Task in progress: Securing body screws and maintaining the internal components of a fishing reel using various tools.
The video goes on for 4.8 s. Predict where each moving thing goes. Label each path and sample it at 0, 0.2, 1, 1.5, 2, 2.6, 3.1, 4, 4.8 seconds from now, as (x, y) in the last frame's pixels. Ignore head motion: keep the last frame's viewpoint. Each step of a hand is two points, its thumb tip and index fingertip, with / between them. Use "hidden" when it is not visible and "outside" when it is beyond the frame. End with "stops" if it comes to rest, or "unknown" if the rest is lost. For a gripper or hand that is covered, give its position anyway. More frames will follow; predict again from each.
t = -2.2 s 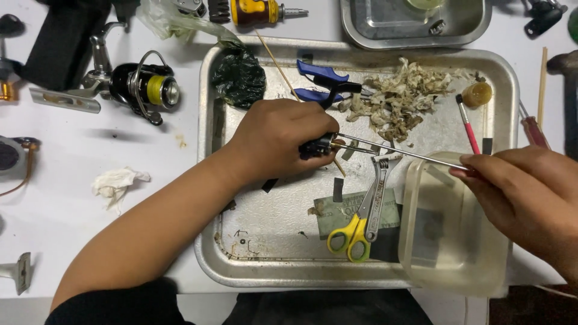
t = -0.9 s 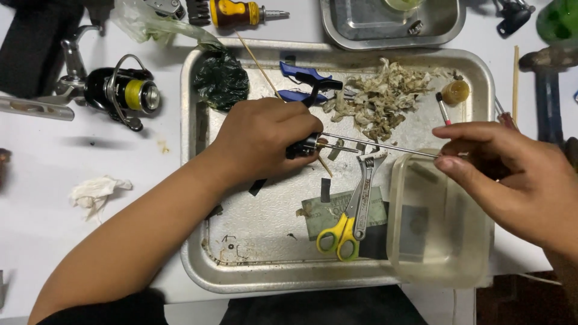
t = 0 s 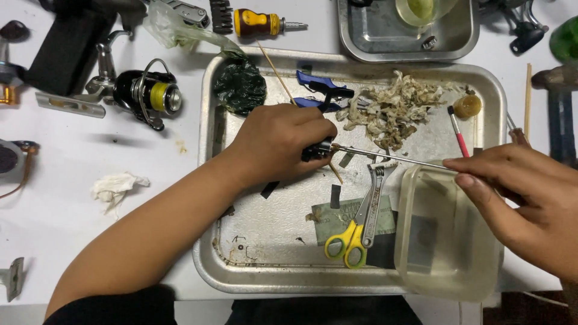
black fishing reel body: (316, 149) (316, 149) (316, 160) (317, 154) (317, 153) (317, 154) (318, 159) (317, 152) (319, 163)
long red-handled screwdriver: (424, 163) (428, 158) (425, 168) (424, 175) (420, 173) (421, 178) (416, 188) (413, 179) (410, 195)
right hand: (462, 177)/(450, 160) (464, 170)/(453, 158) (458, 175)/(445, 168) (467, 186)/(453, 173) (455, 182)/(442, 171) (450, 184)/(434, 180) (453, 192)/(426, 195) (443, 201)/(429, 175) (438, 207)/(409, 198)

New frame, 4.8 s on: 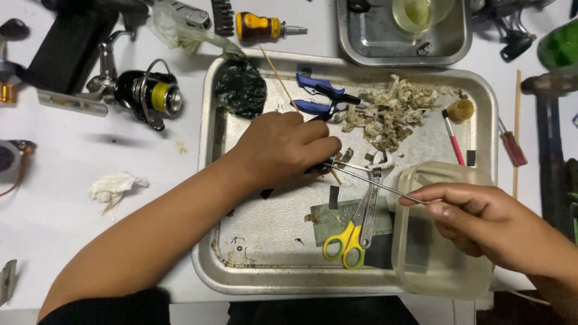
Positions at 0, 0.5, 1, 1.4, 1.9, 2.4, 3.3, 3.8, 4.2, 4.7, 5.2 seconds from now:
black fishing reel body: (318, 164) (311, 156) (309, 143) (309, 142) (312, 141) (310, 150) (312, 148) (313, 149) (313, 148) (310, 143) (307, 136)
long red-handled screwdriver: (406, 196) (407, 180) (414, 166) (409, 161) (401, 163) (401, 170) (410, 167) (408, 168) (409, 166) (435, 145) (380, 154)
left hand: (321, 152)/(325, 147) (327, 159)/(324, 143) (331, 148)/(326, 133) (330, 139)/(322, 129) (334, 135)/(325, 126) (325, 152)/(324, 136) (319, 161)/(315, 137) (321, 161)/(315, 138) (321, 161)/(312, 138) (319, 152)/(315, 133) (328, 153)/(336, 108)
right hand: (434, 208)/(406, 199) (439, 191)/(429, 190) (455, 180)/(434, 165) (443, 166)/(430, 171) (442, 170)/(419, 156) (436, 183)/(432, 184) (450, 180)/(457, 141) (460, 167)/(445, 137) (438, 190)/(429, 166) (450, 156)/(443, 144) (377, 157)/(385, 119)

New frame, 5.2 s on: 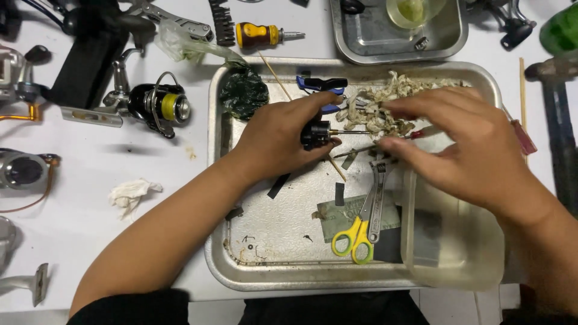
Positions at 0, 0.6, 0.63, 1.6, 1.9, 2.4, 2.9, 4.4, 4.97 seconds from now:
black fishing reel body: (313, 133) (312, 130) (312, 130) (303, 109) (298, 113) (306, 145) (307, 153) (322, 130) (328, 132)
flat metal retaining ring: hidden (328, 130) (329, 130) (345, 138) (349, 140) hidden hidden hidden hidden
round silver bearing: hidden hidden hidden (318, 111) (311, 114) (322, 151) (323, 160) hidden hidden
left hand: (335, 148)/(339, 104) (334, 150)/(337, 90) (335, 149)/(337, 90) (313, 121)/(329, 102) (313, 122)/(325, 102) (324, 159)/(334, 108) (319, 170)/(341, 119) (331, 150)/(335, 86) (336, 151)/(340, 91)
right hand: (382, 148)/(387, 110) (331, 139)/(323, 118) (333, 139)/(324, 118) (361, 146)/(356, 129) (349, 152)/(344, 131) (332, 149)/(324, 134) (331, 156)/(323, 145) (340, 134)/(336, 111) (345, 135)/(339, 113)

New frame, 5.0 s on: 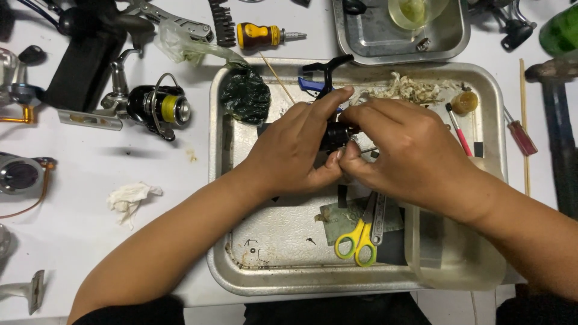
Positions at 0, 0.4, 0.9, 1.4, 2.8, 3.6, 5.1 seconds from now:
black fishing reel body: (333, 135) (333, 136) (330, 130) (322, 125) (329, 110) (324, 109) (320, 104)
round silver bearing: hidden hidden hidden (339, 126) (339, 108) (336, 106) (330, 99)
left hand: (341, 154)/(347, 94) (343, 155)/(346, 94) (341, 152)/(341, 92) (332, 148)/(339, 81) (341, 132)/(353, 95) (333, 128)/(352, 91) (332, 122)/(344, 85)
right hand: (352, 138)/(345, 116) (354, 138)/(346, 116) (353, 136)/(347, 114) (369, 148)/(390, 94) (395, 154)/(387, 147) (543, 114)/(548, 101) (545, 124)/(548, 108)

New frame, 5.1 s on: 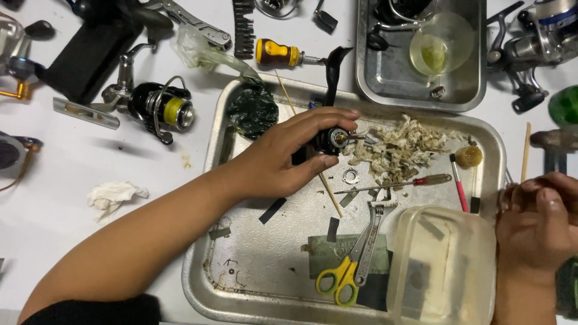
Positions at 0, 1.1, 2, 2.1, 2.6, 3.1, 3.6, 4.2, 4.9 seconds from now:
black fishing reel body: (327, 140) (328, 135) (319, 135) (317, 134) (308, 124) (304, 119) (313, 135) (319, 167) (322, 170)
long red-handled screwdriver: (396, 185) (396, 185) (382, 192) (382, 191) (383, 191) (402, 173) hidden hidden hidden
round silver bearing: (338, 137) (336, 134) (331, 131) (329, 129) (316, 118) (313, 111) (326, 132) (337, 166) (345, 168)
left hand: (336, 160)/(355, 126) (335, 156)/(351, 125) (328, 151)/(343, 119) (325, 149)/(340, 117) (317, 141)/(326, 108) (310, 133)/(323, 102) (326, 150)/(336, 122) (333, 183)/(343, 163) (333, 189)/(348, 166)
right hand: (543, 195)/(549, 180) (450, 200)/(441, 188) (407, 194)/(400, 187) (406, 193)/(397, 184) (400, 191)/(398, 186) (420, 176)/(401, 162) (388, 170)/(386, 151) (342, 173)/(342, 165) (350, 176)/(355, 166)

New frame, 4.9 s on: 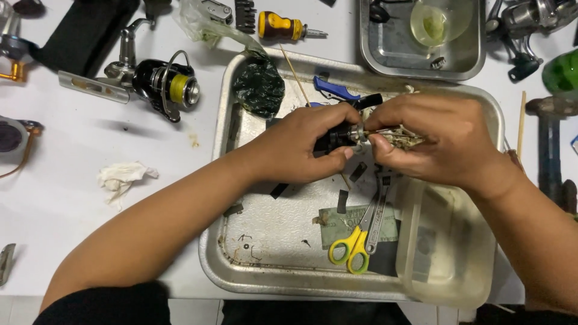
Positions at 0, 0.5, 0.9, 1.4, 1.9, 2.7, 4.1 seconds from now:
black fishing reel body: (336, 138) (333, 135) (334, 135) (334, 136) (335, 136) (330, 128) (324, 116)
round silver bearing: (359, 134) (358, 130) (357, 128) (358, 130) (364, 130) (416, 103) (410, 113)
left hand: (349, 155)/(361, 132) (357, 153)/(356, 123) (353, 145)/(354, 118) (350, 146)/(353, 123) (351, 146)/(353, 124) (351, 137)/(353, 113) (346, 121)/(347, 108)
right hand: (366, 141)/(370, 130) (366, 130)/(367, 121) (365, 136)/(368, 117) (363, 141)/(360, 119) (369, 138)/(364, 120) (418, 115)/(418, 95) (412, 125)/(417, 98)

